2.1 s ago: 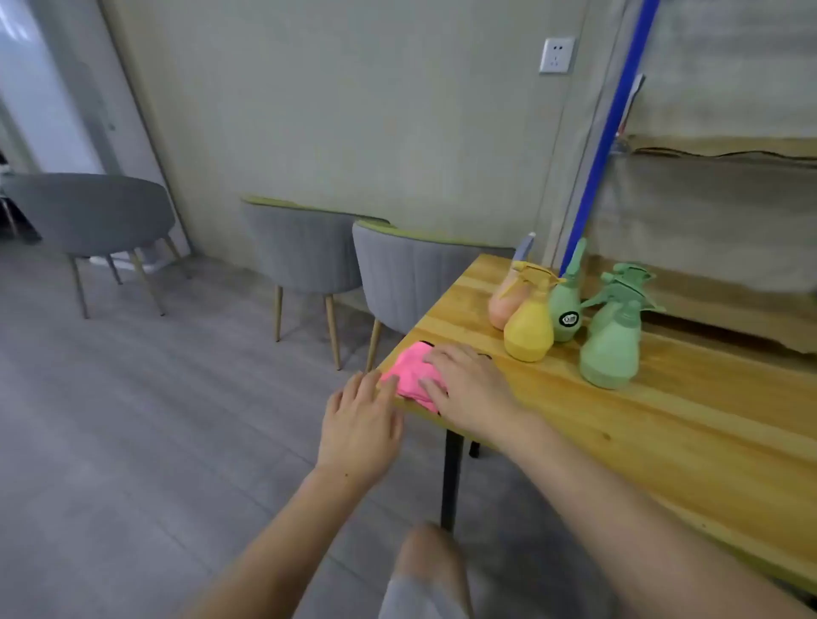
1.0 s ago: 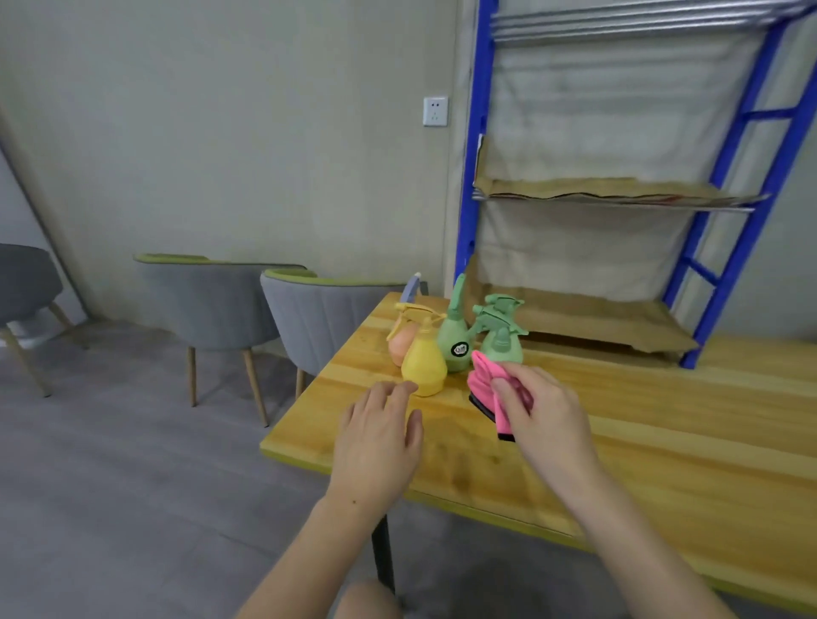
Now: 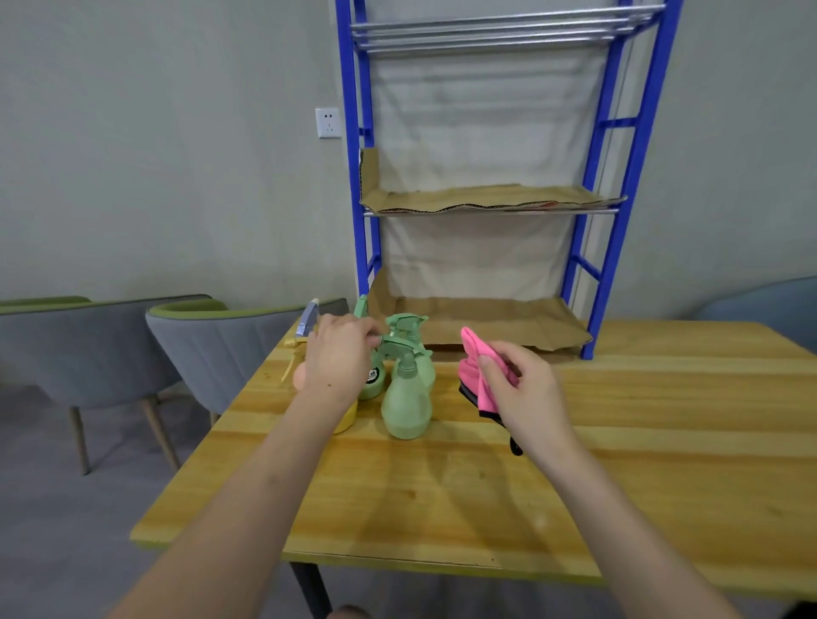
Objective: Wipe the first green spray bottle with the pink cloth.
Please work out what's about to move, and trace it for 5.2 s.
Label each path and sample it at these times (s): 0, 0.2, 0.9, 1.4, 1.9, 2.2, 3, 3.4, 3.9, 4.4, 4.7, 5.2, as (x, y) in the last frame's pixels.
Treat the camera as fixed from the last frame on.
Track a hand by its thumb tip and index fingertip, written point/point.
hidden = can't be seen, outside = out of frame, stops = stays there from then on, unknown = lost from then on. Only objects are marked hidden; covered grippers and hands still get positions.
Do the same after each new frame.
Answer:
pink cloth: (483, 374) (489, 374) (506, 369) (508, 373) (487, 393) (491, 396) (473, 393) (512, 402) (484, 389) (483, 383) (482, 385) (470, 392)
plain green spray bottle: (406, 396) (409, 398) (447, 429) (465, 440) stops
left hand: (376, 334)/(380, 332) (387, 341)/(390, 336) (421, 364)/(423, 356) (432, 375)/(432, 364) (429, 373)/(434, 366) (429, 374)/(434, 367) (429, 376)/(436, 369) (431, 375)/(435, 367) (433, 374)/(441, 366) stops
right hand: (486, 356)/(474, 349) (492, 355)/(481, 346) (509, 349)/(499, 328) (501, 354)/(484, 328) (471, 382)/(454, 369) (480, 386)/(465, 377) (450, 379)/(438, 372) (493, 386)/(480, 377) (480, 378)/(463, 370) (462, 386)/(463, 358) (459, 393)/(450, 376) (470, 388)/(456, 366)

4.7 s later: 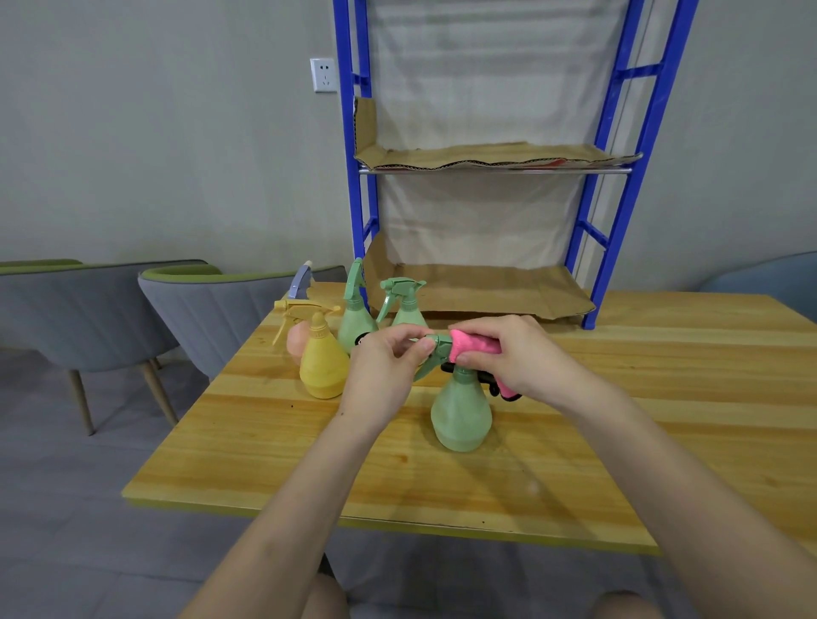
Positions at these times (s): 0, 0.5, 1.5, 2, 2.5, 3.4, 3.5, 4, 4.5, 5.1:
pink cloth: (479, 351) (465, 357) (466, 355) (466, 355) (468, 348) (490, 360) (491, 359) (504, 383) (496, 403) (485, 406)
right hand: (454, 358)/(446, 341) (466, 353)/(451, 330) (453, 368)/(456, 342) (452, 365)/(450, 337) (444, 350)/(448, 348) (479, 365)/(453, 335) (477, 364)/(459, 334) (499, 354)/(494, 369) (498, 373)/(492, 373) (483, 368)/(484, 375)

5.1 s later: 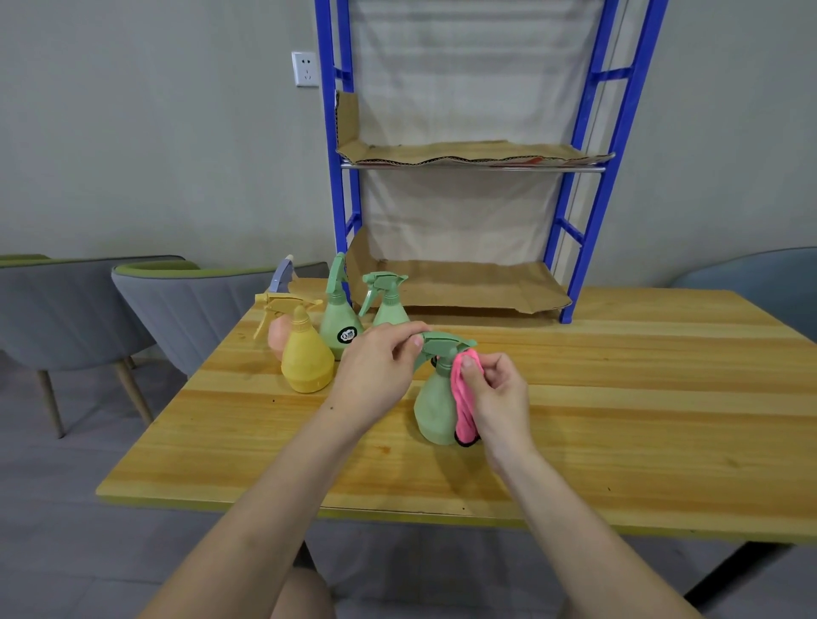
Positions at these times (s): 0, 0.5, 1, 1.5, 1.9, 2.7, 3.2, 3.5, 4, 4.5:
pink cloth: (465, 396) (466, 396) (464, 401) (467, 415) (465, 395) (461, 352) (446, 362) (441, 384) (446, 391) (436, 398)
plain green spray bottle: (437, 400) (436, 399) (433, 401) (428, 403) (428, 400) (428, 392) (424, 392) (418, 393) stops
left hand: (415, 336)/(428, 325) (415, 335)/(427, 325) (406, 332)/(423, 327) (404, 325)/(403, 304) (434, 331)/(411, 313) (424, 331)/(434, 328) (425, 331)/(440, 331) (423, 330)/(433, 330) (423, 329)/(431, 331) (421, 330)/(429, 336)
right hand: (463, 358)/(464, 365) (464, 358)/(462, 363) (452, 367)/(451, 369) (458, 387)/(456, 364) (464, 367)/(459, 349) (462, 324)/(463, 314) (449, 331)/(443, 325) (437, 357)/(432, 349) (442, 349)/(433, 361) (424, 363)/(434, 369)

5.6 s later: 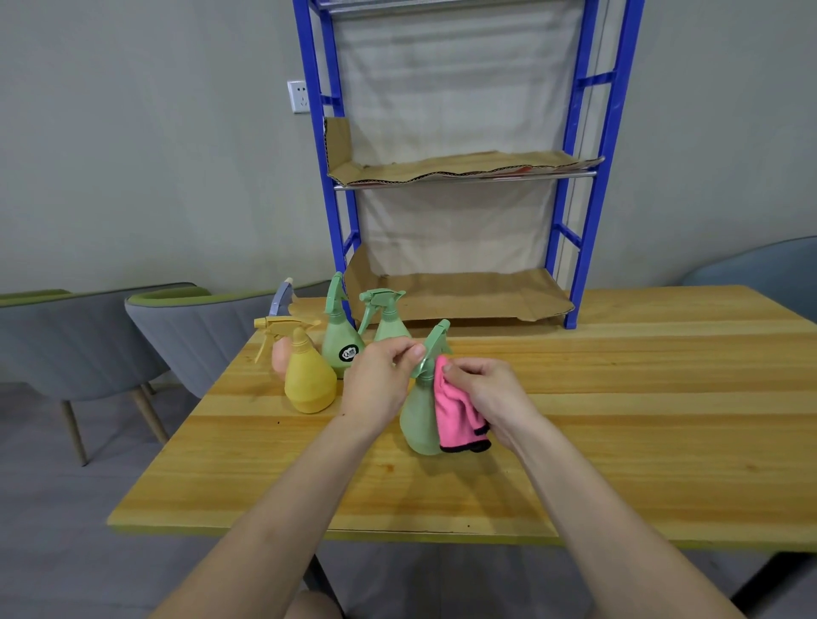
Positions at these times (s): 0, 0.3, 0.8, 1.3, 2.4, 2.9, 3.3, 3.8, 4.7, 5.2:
pink cloth: (456, 408) (465, 412) (461, 385) (464, 390) (476, 412) (434, 415) (441, 426) (432, 425) (446, 425) (447, 415)
plain green spray bottle: (421, 407) (424, 408) (423, 405) (422, 406) (423, 408) (408, 414) (409, 414) (409, 421) (415, 413) (420, 415)
left hand: (421, 343)/(428, 352) (425, 345)/(429, 348) (415, 340)/(420, 341) (411, 341)/(419, 337) (409, 343)/(419, 339) (409, 349)/(413, 346) (406, 355)/(412, 348) (436, 373)/(409, 370) (422, 378)/(415, 377) (417, 377)/(418, 378)
right hand: (441, 366)/(432, 371) (465, 371)/(455, 365) (467, 358)/(459, 344) (458, 366)/(447, 353) (466, 384)/(459, 370) (433, 385)/(428, 369) (425, 426)/(434, 381) (429, 401)/(432, 368) (443, 404)/(429, 382) (445, 388)/(427, 385)

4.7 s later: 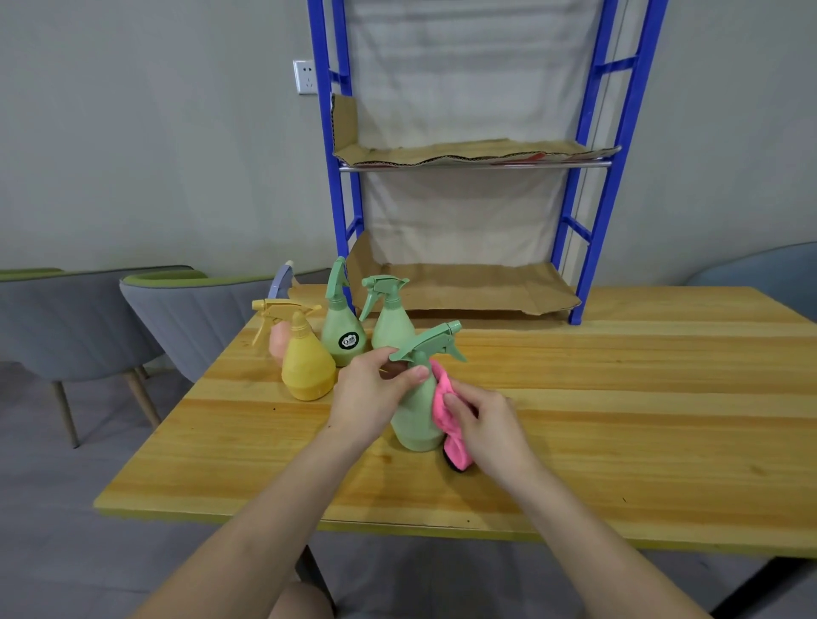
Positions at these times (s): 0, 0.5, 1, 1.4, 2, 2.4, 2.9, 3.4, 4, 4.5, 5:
pink cloth: (448, 416) (450, 406) (465, 411) (459, 420) (462, 429) (456, 425) (450, 425) (449, 425) (457, 437) (449, 432) (447, 433)
left hand: (425, 367)/(417, 366) (419, 366)/(420, 367) (423, 374)/(407, 357) (419, 381)/(413, 356) (410, 384)/(407, 363) (410, 396)/(405, 377) (409, 393)/(407, 375) (411, 403)/(404, 372) (402, 397)/(401, 373) (408, 396)/(400, 371) (400, 394)/(401, 371)
right hand: (445, 395)/(432, 372) (448, 379)/(429, 375) (463, 384)/(456, 364) (448, 390)/(437, 378) (453, 407)/(441, 401) (446, 397)/(433, 401) (442, 406)/(431, 396) (439, 407)/(437, 385) (447, 417)/(443, 404) (442, 423)/(446, 384) (436, 414)/(442, 379)

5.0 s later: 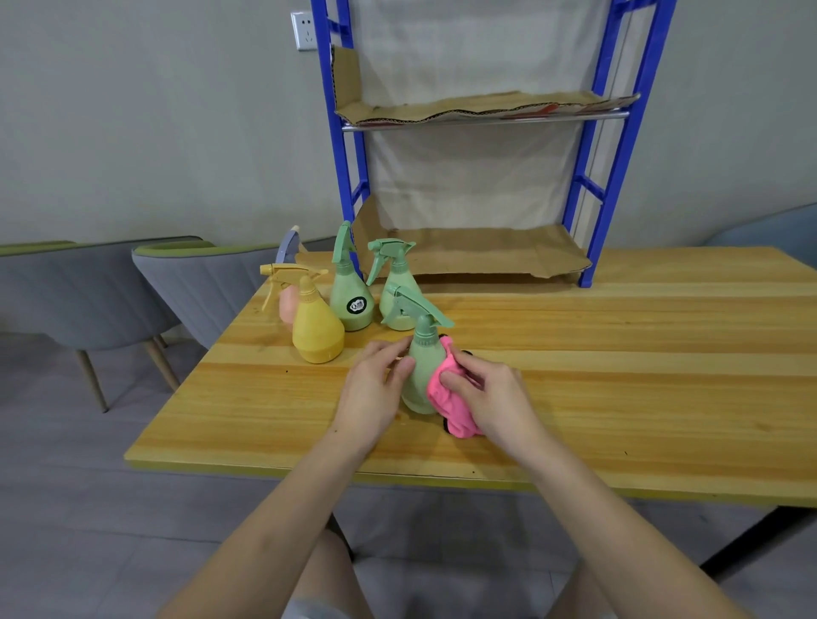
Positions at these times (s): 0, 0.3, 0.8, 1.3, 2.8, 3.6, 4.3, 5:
pink cloth: (453, 392) (452, 388) (453, 390) (457, 394) (467, 385) (478, 341) (481, 325) (472, 326)
plain green spray bottle: (424, 366) (425, 366) (423, 363) (423, 362) (413, 338) (442, 302) (443, 283) (438, 281)
left hand: (407, 355)/(408, 334) (419, 356)/(414, 332) (421, 357)/(413, 333) (412, 353)/(411, 329) (394, 309)/(403, 299) (408, 253)/(413, 254) (412, 239)/(414, 254) (406, 260)/(428, 266)
right hand: (443, 374)/(449, 341) (441, 369)/(447, 334) (440, 378)/(446, 336) (442, 379)/(447, 342) (461, 358)/(455, 341) (499, 290)/(474, 274) (482, 310)/(497, 273) (470, 314)/(488, 271)

